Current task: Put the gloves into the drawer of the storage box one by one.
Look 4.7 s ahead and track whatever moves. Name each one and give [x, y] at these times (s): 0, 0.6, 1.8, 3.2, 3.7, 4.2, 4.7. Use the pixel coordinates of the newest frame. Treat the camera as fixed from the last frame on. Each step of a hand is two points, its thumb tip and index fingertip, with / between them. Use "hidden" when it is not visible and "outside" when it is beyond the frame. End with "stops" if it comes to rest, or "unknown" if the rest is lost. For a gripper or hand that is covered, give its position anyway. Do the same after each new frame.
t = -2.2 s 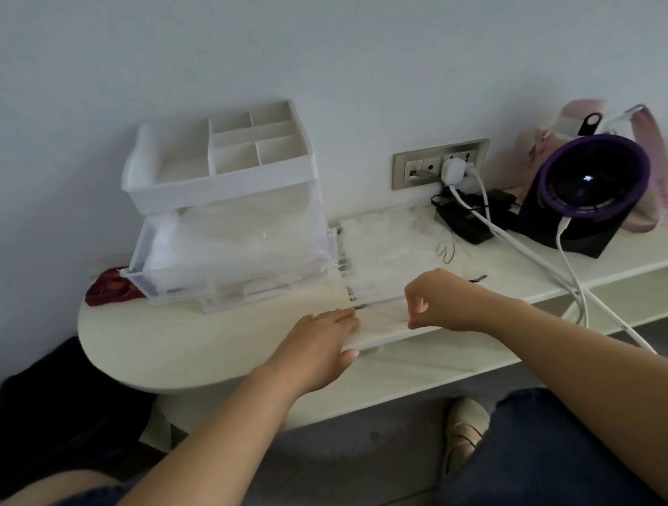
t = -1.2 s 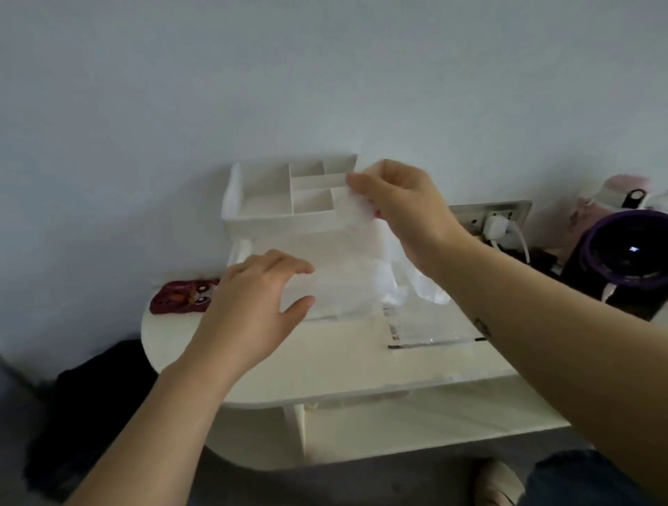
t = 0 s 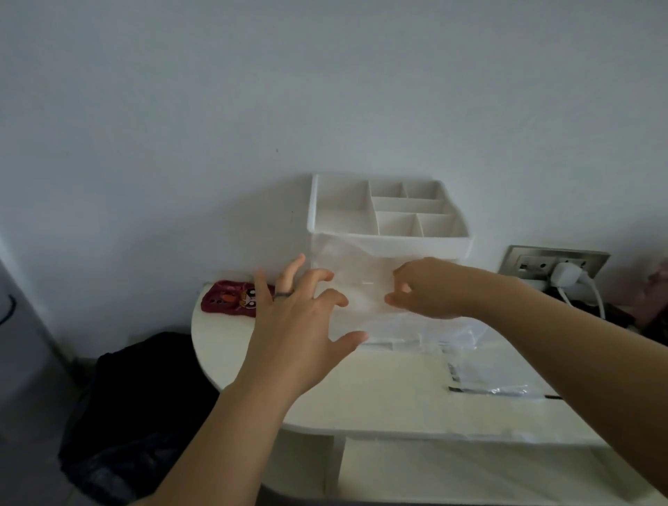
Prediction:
clear plastic glove: [384, 287] [380, 301] [396, 293] stops
clear plastic glove: hidden hidden hidden [501, 345] [523, 359] [528, 423] [564, 378]
left hand: [369, 329]/[346, 297] [364, 320]/[340, 298] [392, 322]/[385, 301] [473, 435]/[459, 368] [475, 434]/[463, 372] [496, 430]/[501, 366] [504, 459]/[497, 401]
right hand: [380, 293]/[396, 300] [333, 304]/[341, 286] [477, 268]/[475, 281] [513, 392]/[497, 392] [523, 385]/[550, 392] [497, 414]/[536, 414] [588, 299]/[589, 311]

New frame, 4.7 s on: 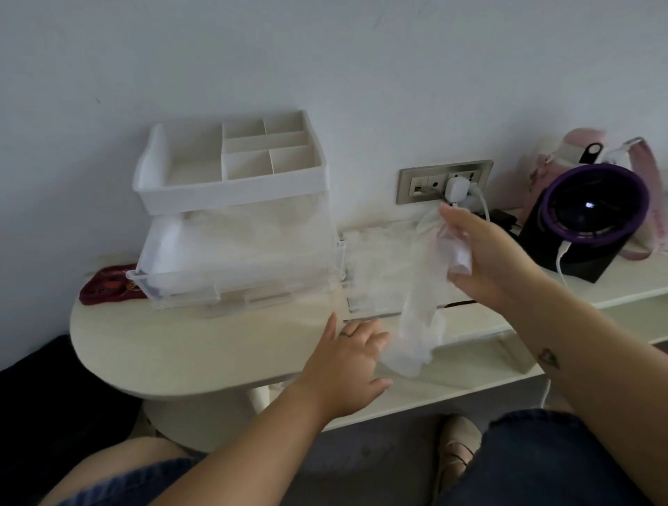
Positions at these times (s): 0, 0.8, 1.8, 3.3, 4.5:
clear plastic glove: [426, 287] [233, 229] [244, 237] [250, 234] [250, 234]
left hand: [391, 371]/[388, 322] [205, 273]/[185, 252] [219, 242]/[222, 243] [214, 251]/[229, 247] [355, 367]/[348, 309]
right hand: [436, 206]/[437, 217] [173, 172]/[209, 200] [258, 259]/[249, 230] [292, 252]/[282, 222] [428, 248]/[399, 266]

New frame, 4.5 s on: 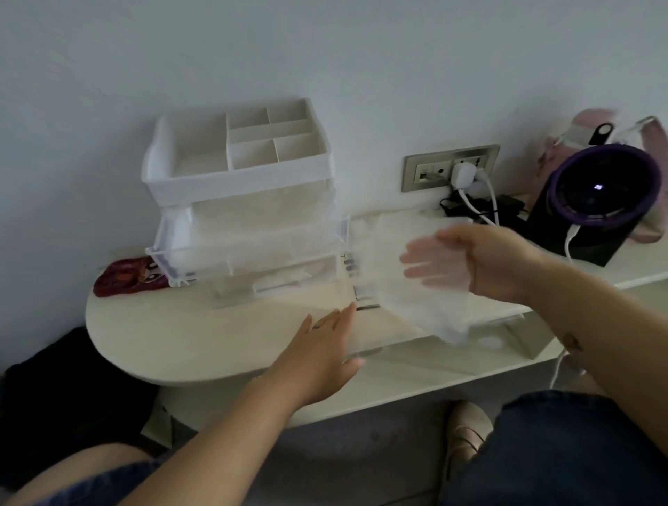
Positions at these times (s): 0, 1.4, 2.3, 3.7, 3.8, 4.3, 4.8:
clear plastic glove: [415, 273] [230, 230] [262, 214] [266, 224] [263, 221] [250, 229] [250, 229]
left hand: [362, 352]/[355, 296] [210, 268]/[212, 266] [233, 235]/[236, 245] [274, 245]/[253, 215] [266, 236]/[250, 214] [342, 263]/[357, 263] [382, 325]/[372, 283]
right hand: [434, 234]/[405, 251] [190, 218]/[211, 244] [289, 179]/[284, 178] [277, 225]/[285, 228] [278, 210]/[285, 217] [361, 230]/[382, 244] [415, 308]/[397, 294]

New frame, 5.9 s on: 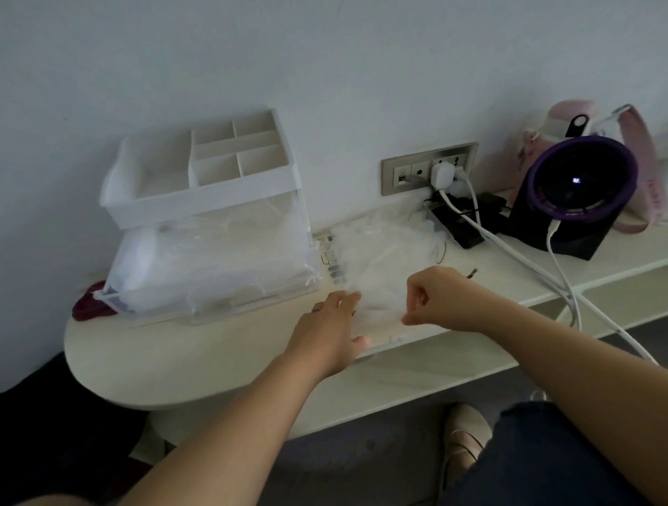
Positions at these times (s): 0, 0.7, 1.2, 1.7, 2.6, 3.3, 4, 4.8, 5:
clear plastic glove: [384, 271] [403, 274] [358, 208] [178, 254] [219, 251] stops
clear plastic glove: hidden hidden hidden hidden hidden hidden [379, 265] [375, 238] [330, 213]
left hand: [366, 331]/[357, 286] [364, 334]/[359, 303] [284, 264]/[297, 249] [172, 295]/[134, 236] [224, 260]/[236, 234] [246, 238]/[254, 204] [348, 367]/[357, 339] [335, 315]/[352, 289] [227, 265]/[239, 239]
right hand: [399, 318]/[413, 312] [412, 273]/[429, 281] [375, 121]/[372, 129] [150, 205]/[181, 231] [220, 251]/[240, 262] [250, 197]/[256, 207] [406, 333]/[376, 313] [398, 167]/[376, 170] [310, 135]/[293, 156]

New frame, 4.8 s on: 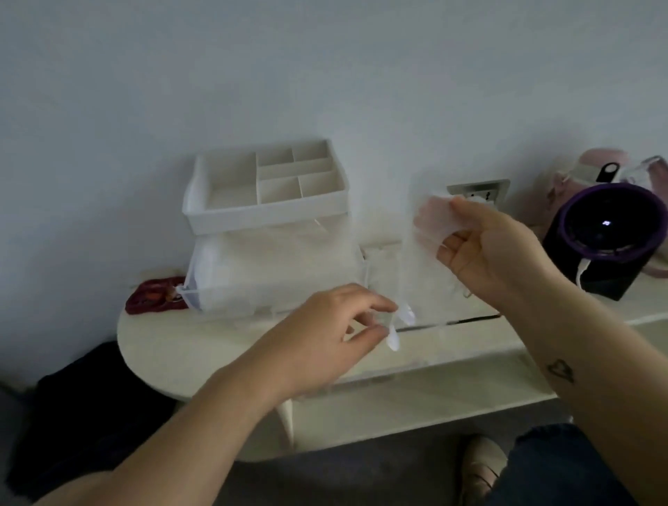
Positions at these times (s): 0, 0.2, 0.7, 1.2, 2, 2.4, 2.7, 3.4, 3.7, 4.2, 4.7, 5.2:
clear plastic glove: [417, 261] [382, 235] [282, 252] [259, 262] [281, 254] [274, 259] [274, 259] [274, 259] [274, 259] [274, 259] [274, 259] hidden
clear plastic glove: hidden hidden hidden hidden hidden hidden hidden [412, 283] [411, 286] [424, 295] [426, 257] [283, 213]
left hand: [389, 326]/[403, 304] [297, 273]/[307, 252] [250, 296]/[223, 245] [208, 256]/[198, 223] [282, 273]/[278, 257] [275, 266]/[269, 236] [313, 277]/[331, 257] [383, 352]/[379, 312] [384, 350]/[381, 303] [386, 350]/[381, 304] [378, 323]/[392, 299] [249, 240]/[223, 190]
right hand: [448, 200]/[430, 202] [378, 168]/[360, 185] [238, 235]/[252, 267] [259, 229]/[278, 244] [277, 268]/[283, 250] [282, 248]/[280, 227] [352, 245]/[357, 255] [418, 341]/[401, 311] [423, 325]/[416, 318] [427, 300]/[429, 311] [447, 204]/[446, 207] [258, 197]/[253, 205]

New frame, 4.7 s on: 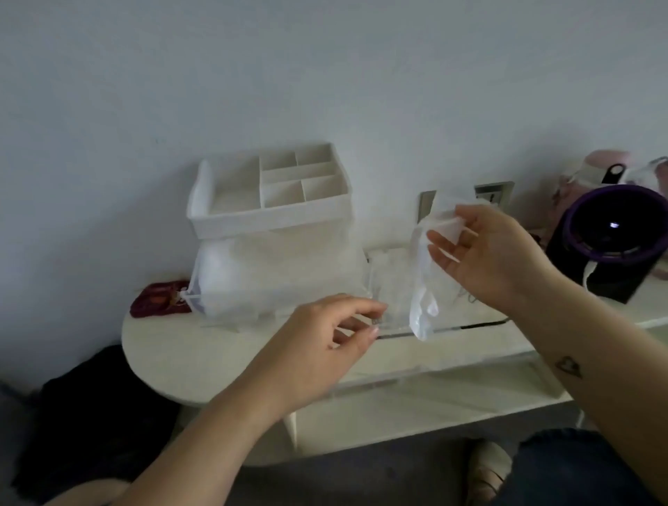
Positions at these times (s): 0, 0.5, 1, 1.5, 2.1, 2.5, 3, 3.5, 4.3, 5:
clear plastic glove: [430, 261] [287, 218] [258, 244] [262, 251] [267, 256] [273, 263] [284, 258] [281, 264] stops
left hand: [382, 328]/[396, 304] [252, 245]/[226, 195] [228, 247]/[213, 189] [240, 255]/[243, 212] [250, 268]/[254, 262] [266, 283]/[256, 282] [289, 286]/[284, 263] [274, 265]/[269, 243] [394, 347]/[386, 302] [397, 344]/[390, 293]
right hand: [451, 208]/[450, 211] [261, 202]/[257, 210] [268, 225]/[269, 235] [264, 245]/[253, 239] [276, 257]/[274, 239] [284, 275]/[277, 248] [290, 266]/[296, 249] [295, 266]/[280, 240] [430, 340]/[414, 323] [436, 315]/[430, 320]

